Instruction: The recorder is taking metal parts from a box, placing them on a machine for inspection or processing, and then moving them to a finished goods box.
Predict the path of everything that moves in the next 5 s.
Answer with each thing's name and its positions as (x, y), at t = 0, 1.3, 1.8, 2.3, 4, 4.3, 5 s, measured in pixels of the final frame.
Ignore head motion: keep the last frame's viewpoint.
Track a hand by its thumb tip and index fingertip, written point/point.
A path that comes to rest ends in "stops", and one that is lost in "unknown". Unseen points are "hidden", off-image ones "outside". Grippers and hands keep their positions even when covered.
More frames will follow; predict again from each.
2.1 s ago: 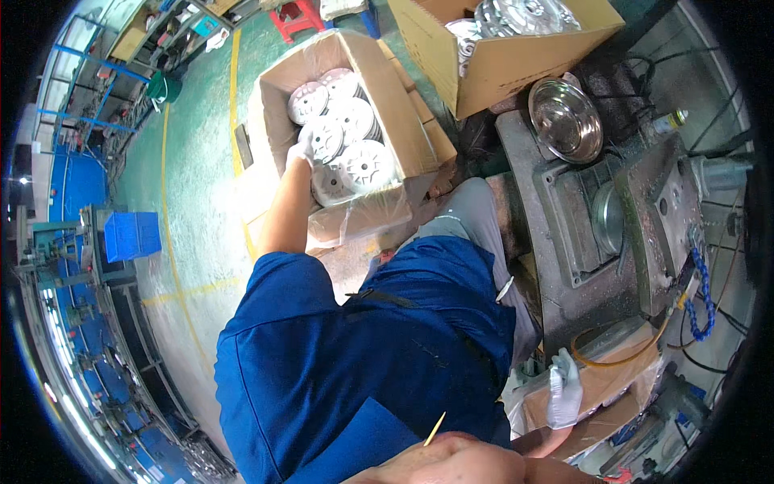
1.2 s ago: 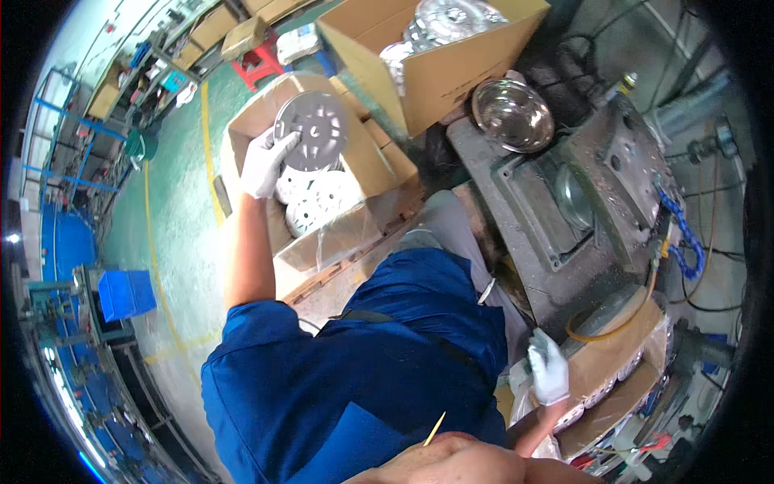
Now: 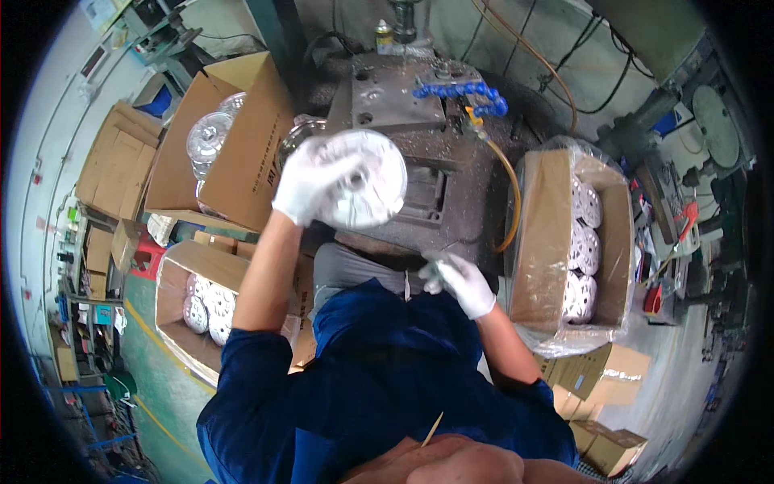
round silver metal disc: (359, 179) (378, 93) (379, 94) (381, 94) (359, 91) (251, 188) (578, 229)
left hand: (357, 163)/(342, 145) (376, 78)/(349, 81) (377, 80)/(349, 81) (378, 79)/(353, 81) (329, 68)/(324, 77) (294, 187)/(290, 164) (379, 244)/(388, 264)
right hand: (439, 264)/(428, 257) (440, 274)/(427, 279) (445, 270)/(431, 275) (442, 270)/(429, 275) (447, 269)/(433, 275) (436, 279)/(427, 276) (601, 247)/(596, 236)

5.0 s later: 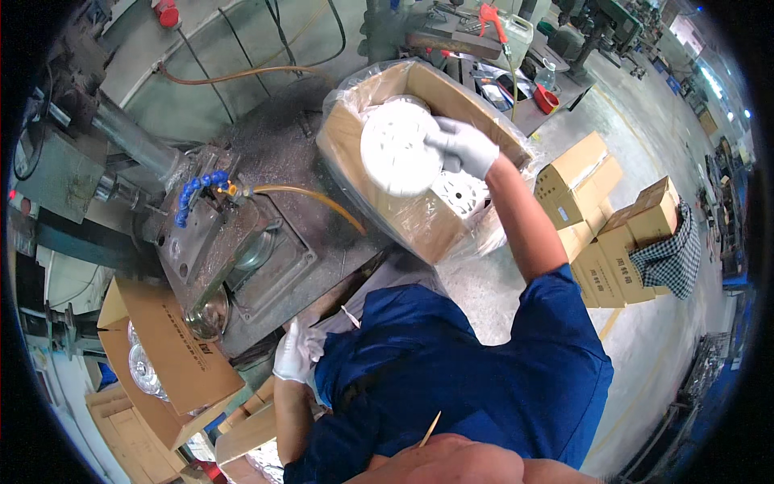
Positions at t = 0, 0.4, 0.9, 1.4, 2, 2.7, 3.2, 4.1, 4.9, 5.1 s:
round silver metal disc: (400, 148) (403, 109) stops
round silver metal disc: hidden hidden hidden (286, 474) (286, 474) (278, 470) (236, 449) (268, 310) (182, 254) (186, 235)
left hand: (292, 321)/(318, 323) (275, 355)/(290, 352) (248, 396)/(260, 390) (306, 475)/(310, 472) outside/(298, 478) (284, 481)/(281, 478) (247, 470)/(252, 467) (238, 314)/(231, 308) (170, 250)/(151, 259) (175, 226)/(156, 236)
right hand: (429, 139)/(422, 133) (414, 106)/(412, 109) (424, 101)/(432, 96) (372, 257)/(366, 250) (344, 288)/(346, 275) (359, 286)/(358, 276) (310, 353)/(266, 338) (300, 345)/(275, 311) (320, 309)/(317, 308) (359, 299)/(358, 299)

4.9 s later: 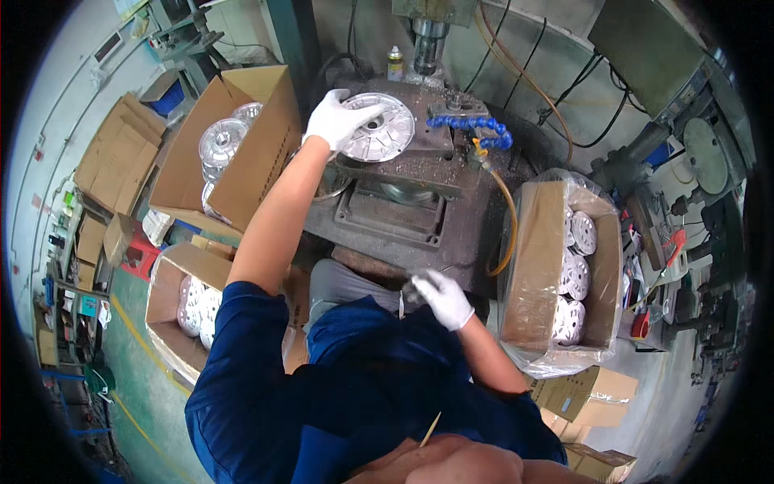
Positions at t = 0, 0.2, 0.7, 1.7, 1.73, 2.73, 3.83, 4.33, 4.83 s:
round silver metal disc: (375, 126) (388, 118) stops
thin dark hand tool: hidden hidden hidden hidden hidden hidden (288, 206) (366, 116) (335, 112)
left hand: (379, 114)/(344, 96) (395, 105)/(362, 88) (393, 104)/(359, 100) (399, 105)/(365, 112) (399, 105)/(365, 112) (302, 119)/(265, 106) (297, 202)/(292, 199) (363, 126)/(360, 116) (357, 107)/(352, 97)
right hand: (415, 281)/(408, 275) (431, 303)/(426, 301) (433, 307)/(436, 303) (433, 309)/(438, 300) (433, 308)/(438, 299) (446, 312)/(450, 306) (440, 311)/(445, 305) (438, 313)/(444, 304) (444, 318)/(448, 310)

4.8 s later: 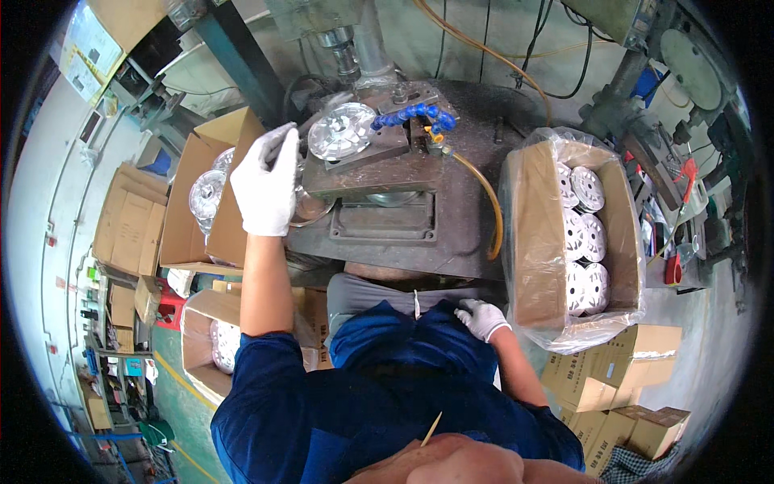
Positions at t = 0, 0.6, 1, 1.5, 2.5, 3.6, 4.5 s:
thin dark hand tool: (277, 149) (282, 220) hidden hidden hidden hidden hidden
left hand: (293, 138)/(290, 129) (286, 218)/(283, 214) (288, 200)/(253, 199) (347, 116)/(321, 124) (350, 116)/(326, 123) unknown
right hand: (458, 312)/(463, 302) (458, 314)/(465, 303) (455, 313)/(463, 303) (440, 313)/(447, 301) (438, 289)/(428, 297) stops

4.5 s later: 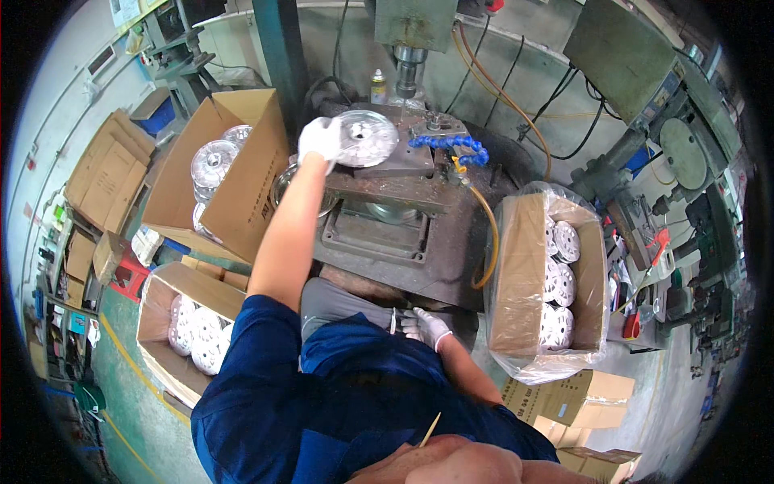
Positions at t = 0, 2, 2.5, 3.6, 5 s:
round silver metal disc: (363, 138) hidden hidden hidden (566, 283)
round silver metal disc: hidden (207, 320) (226, 327) (319, 248) (379, 139)
left hand: (339, 120)/(333, 126) (204, 347)/(202, 341) (205, 339)/(214, 344) (314, 270)/(312, 256) (378, 125)/(349, 120)
right hand: (415, 308)/(403, 314) (582, 277)/(582, 262) (486, 274)/(484, 265) (389, 280)/(368, 280) (434, 311)/(423, 310)

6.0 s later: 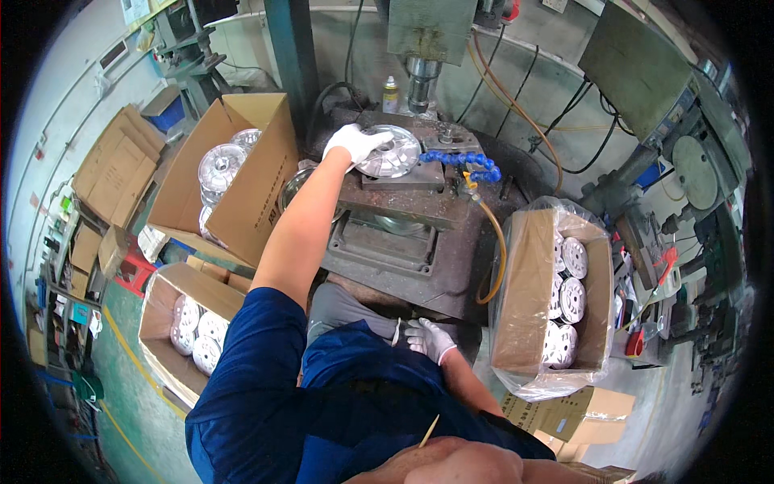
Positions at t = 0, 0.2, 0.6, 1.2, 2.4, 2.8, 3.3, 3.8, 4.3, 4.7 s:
round silver metal disc: (386, 151) (387, 152) (388, 152) (388, 154) (389, 148) (392, 147) (360, 148) (317, 299) (543, 322) (565, 332)
right hand: (420, 320)/(407, 326) (421, 320)/(408, 326) (419, 322)/(407, 328) (421, 321)/(407, 326) (424, 319)/(411, 326) (425, 319)/(412, 326) (426, 319)/(412, 324) (402, 324)/(403, 305) (568, 326)/(571, 317) (579, 332)/(580, 333)

